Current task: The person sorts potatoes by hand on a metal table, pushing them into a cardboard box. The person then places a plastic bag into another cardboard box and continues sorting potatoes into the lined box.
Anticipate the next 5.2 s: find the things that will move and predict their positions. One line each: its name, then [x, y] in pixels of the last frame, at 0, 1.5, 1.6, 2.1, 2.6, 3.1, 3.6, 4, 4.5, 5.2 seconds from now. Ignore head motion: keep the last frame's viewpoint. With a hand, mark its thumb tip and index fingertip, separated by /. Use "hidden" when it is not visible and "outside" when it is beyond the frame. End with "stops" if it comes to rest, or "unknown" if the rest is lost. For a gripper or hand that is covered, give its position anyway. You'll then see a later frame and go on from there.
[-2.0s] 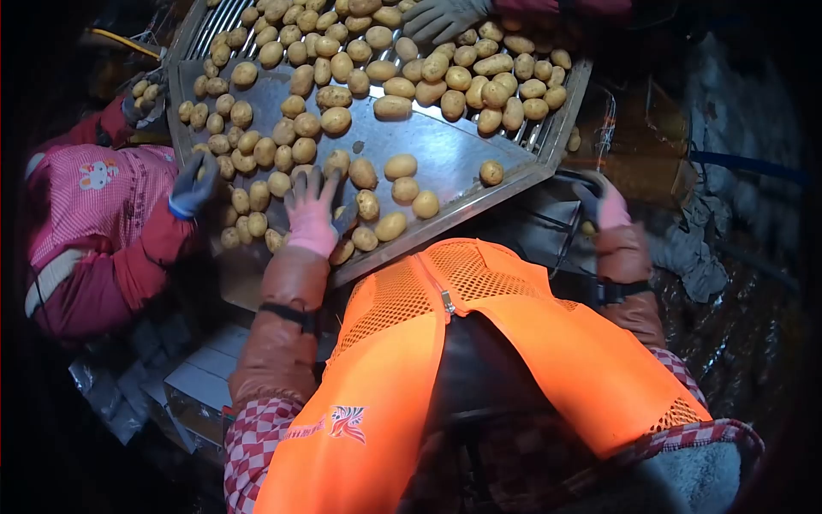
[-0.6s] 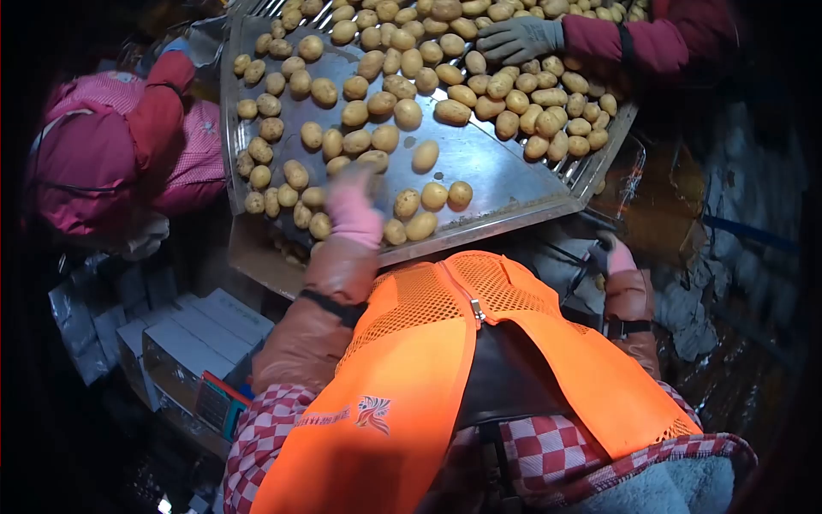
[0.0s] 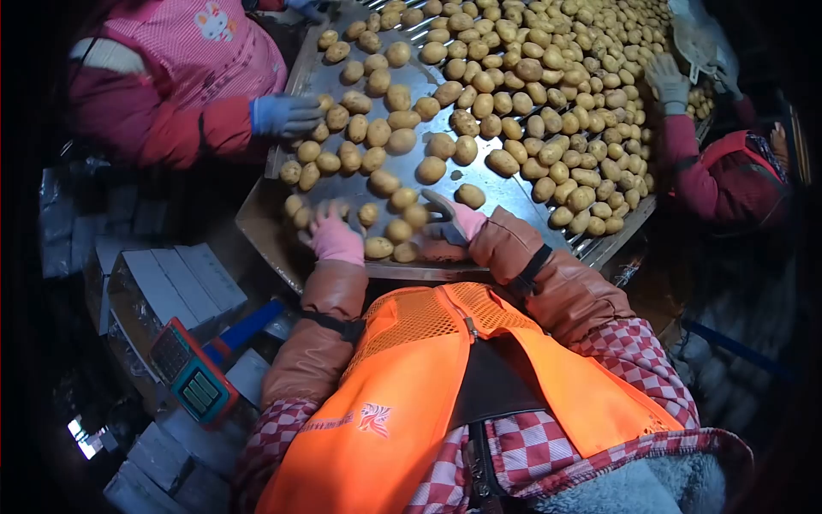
left hand: [358, 218]/[345, 202] [432, 216]/[435, 190] [459, 230]/[467, 204] [370, 202]/[368, 185] [414, 185]/[417, 156] [406, 149]/[402, 125] [387, 210]/[383, 188] [383, 230]/[394, 199] [418, 105]/[428, 81] [377, 213]/[371, 193]
right hand: [433, 227]/[431, 187] [486, 225]/[482, 200] [490, 224]/[486, 201] [524, 164]/[543, 143] [476, 235]/[471, 218] [624, 240]/[619, 234] [486, 244]/[503, 209] [432, 201]/[423, 172] [475, 161]/[474, 136] [491, 204]/[502, 172]

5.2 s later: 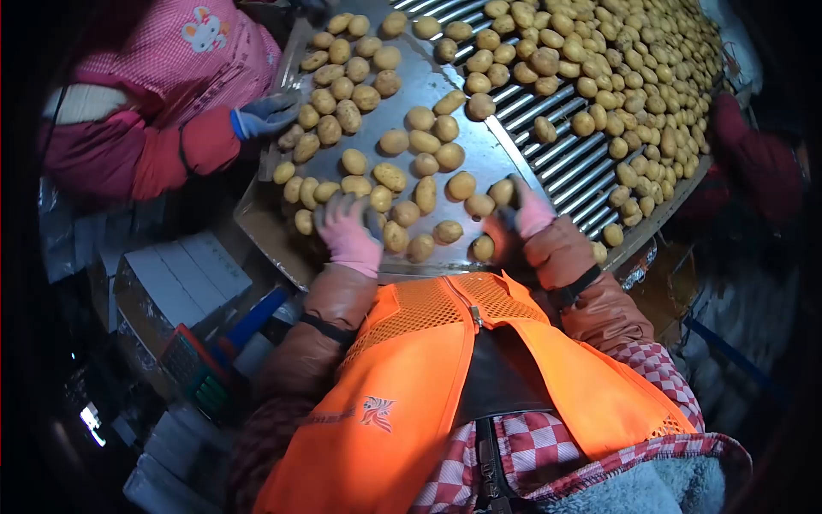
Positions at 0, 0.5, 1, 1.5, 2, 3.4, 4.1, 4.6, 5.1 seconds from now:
left hand: [378, 220]/[372, 198] [344, 212]/[336, 190] [404, 118]/[399, 89] [364, 228]/[360, 204] [336, 205]/[339, 184] [389, 206]/[391, 181] [457, 175]/[459, 145] [353, 224]/[343, 199] [357, 240]/[346, 210]
right hand: [499, 209]/[512, 174] [465, 103]/[478, 75] [527, 186]/[527, 167] [438, 243]/[422, 221] [507, 233]/[503, 228] [525, 194]/[536, 173] [483, 199]/[482, 180] [473, 261]/[487, 209] [395, 222]/[392, 182]

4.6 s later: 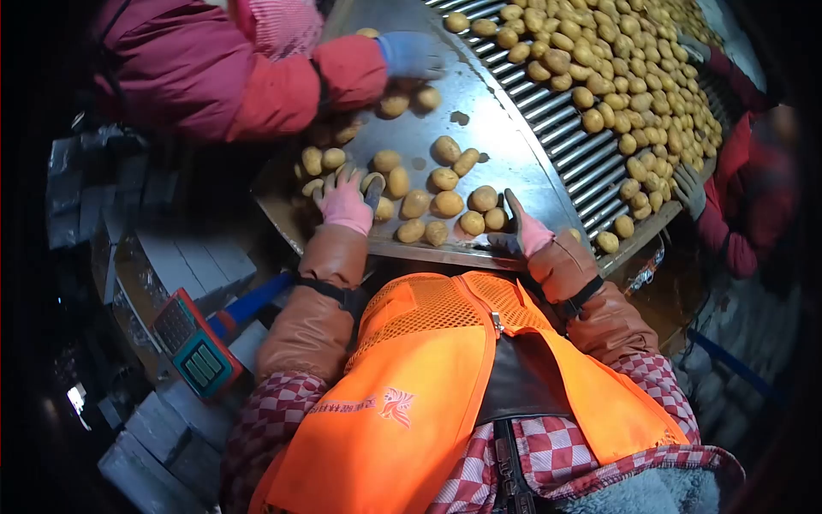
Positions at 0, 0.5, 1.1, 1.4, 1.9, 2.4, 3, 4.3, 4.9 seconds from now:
handful of small potatoes: hidden hidden hidden hidden hidden hidden hidden [527, 222] [603, 303]
left hand: [374, 195]/[367, 170] [376, 211]/[368, 181] [392, 137]/[402, 118] [359, 177]/[358, 157] [406, 205]/[397, 175] [435, 210]/[431, 188] [387, 156]/[376, 131] [444, 214]/[456, 198] [454, 142]/[457, 113]
right hand: [491, 239]/[506, 190] [419, 191]/[417, 155] [538, 199]/[538, 181] [562, 156]/[578, 137] [506, 160]/[504, 138] [503, 158]/[507, 131] [523, 224]/[531, 196] [524, 195]/[506, 201] [614, 302]/[602, 293]

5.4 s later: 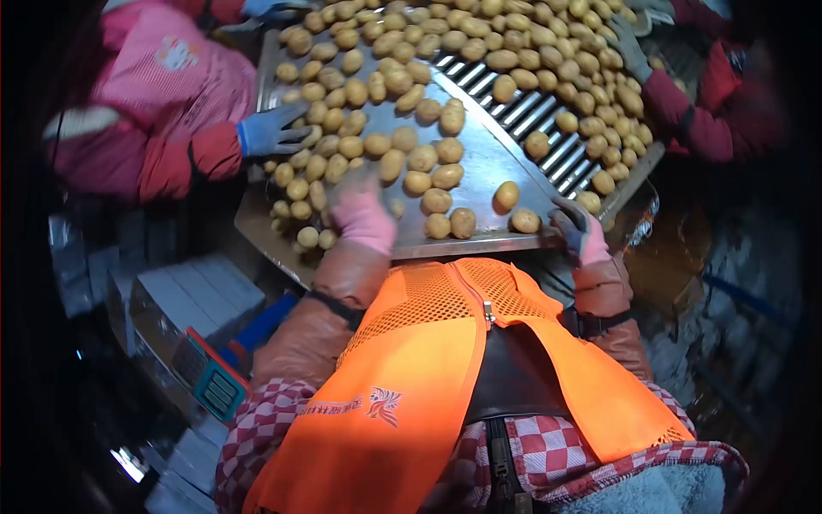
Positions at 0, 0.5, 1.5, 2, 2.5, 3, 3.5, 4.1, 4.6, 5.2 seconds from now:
open brown cardboard box: [276, 231] [276, 231] [293, 237] [311, 232] [308, 245] [308, 245] [308, 245] [308, 245] [308, 245] [299, 257]
clear plastic liner bag: hidden hidden [306, 227] [316, 228] [308, 246] [308, 246] [308, 246] [308, 246] [308, 246] [298, 258]
left hand: [382, 204]/[378, 171] [341, 213]/[324, 199] [296, 271]/[280, 274] [288, 290]/[288, 290] [317, 284]/[298, 263] [281, 239]/[261, 221] [286, 188]/[281, 188] [256, 272]/[259, 269] [325, 259]/[320, 237] [288, 305]/[292, 311]
right hand: [555, 216]/[555, 203] [441, 175]/[430, 160] [350, 260]/[344, 250] [339, 243]/[327, 229] [324, 207]/[315, 198] [326, 200]/[311, 191] [323, 195]/[311, 189] [312, 220]/[289, 206] [367, 282]/[367, 278] [366, 288]/[370, 283]

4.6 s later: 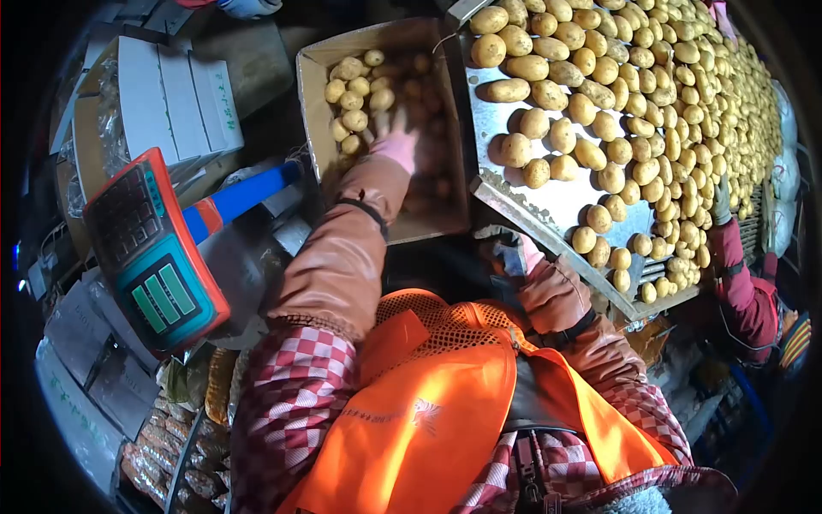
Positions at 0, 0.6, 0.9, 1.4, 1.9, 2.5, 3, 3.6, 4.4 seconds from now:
open brown cardboard box: [383, 128] [365, 137] [377, 137] stops
clear plastic liner bag: [380, 128] [363, 137] [374, 137] stops
left hand: [404, 163]/[414, 134] [313, 188]/[308, 197] [330, 186]/[312, 185] [367, 204]/[369, 187] [359, 174]/[356, 152] [334, 154]/[332, 149] [343, 138]/[335, 134] [383, 163]/[379, 149] [434, 140]/[428, 114]
right hand: [482, 241]/[474, 233] [467, 244]/[469, 238] [464, 241]/[467, 238] [526, 200]/[523, 182] [517, 187]/[513, 174] [526, 188]/[526, 175] [526, 189]/[526, 176] [526, 189]/[526, 174] [518, 188]/[514, 174]

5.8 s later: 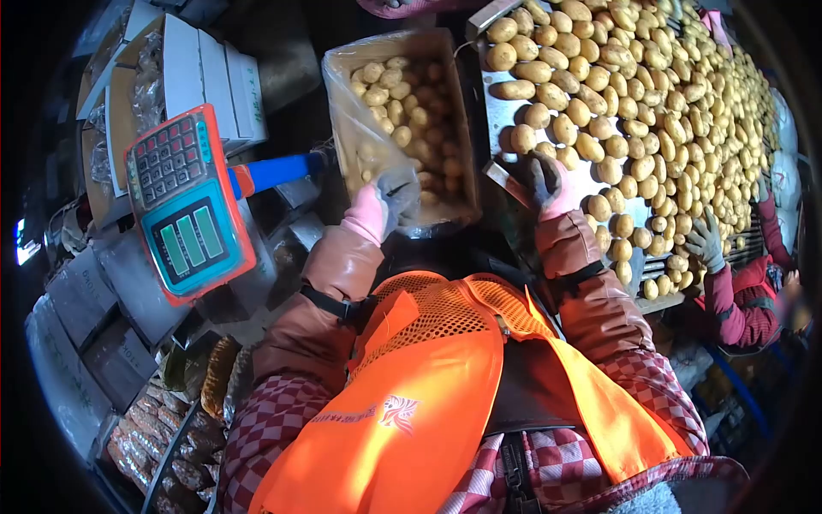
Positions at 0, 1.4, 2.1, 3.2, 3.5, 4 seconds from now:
clear plastic liner bag: [375, 144] [420, 105] [370, 136] hidden hidden hidden
white cardboard box with plastic lining: hidden hidden [228, 307] [202, 295] [270, 313] [405, 263]
left hand: [402, 180]/[404, 171] [445, 152]/[455, 125] [369, 309]/[359, 299] [257, 307]/[260, 306] [286, 337]/[288, 331] [366, 286]/[348, 272]
right hand: [532, 164]/[532, 155] [536, 165]/[537, 156] [528, 149]/[532, 137] [454, 313]/[460, 302] [372, 310]/[376, 276] [544, 324]/[522, 311]

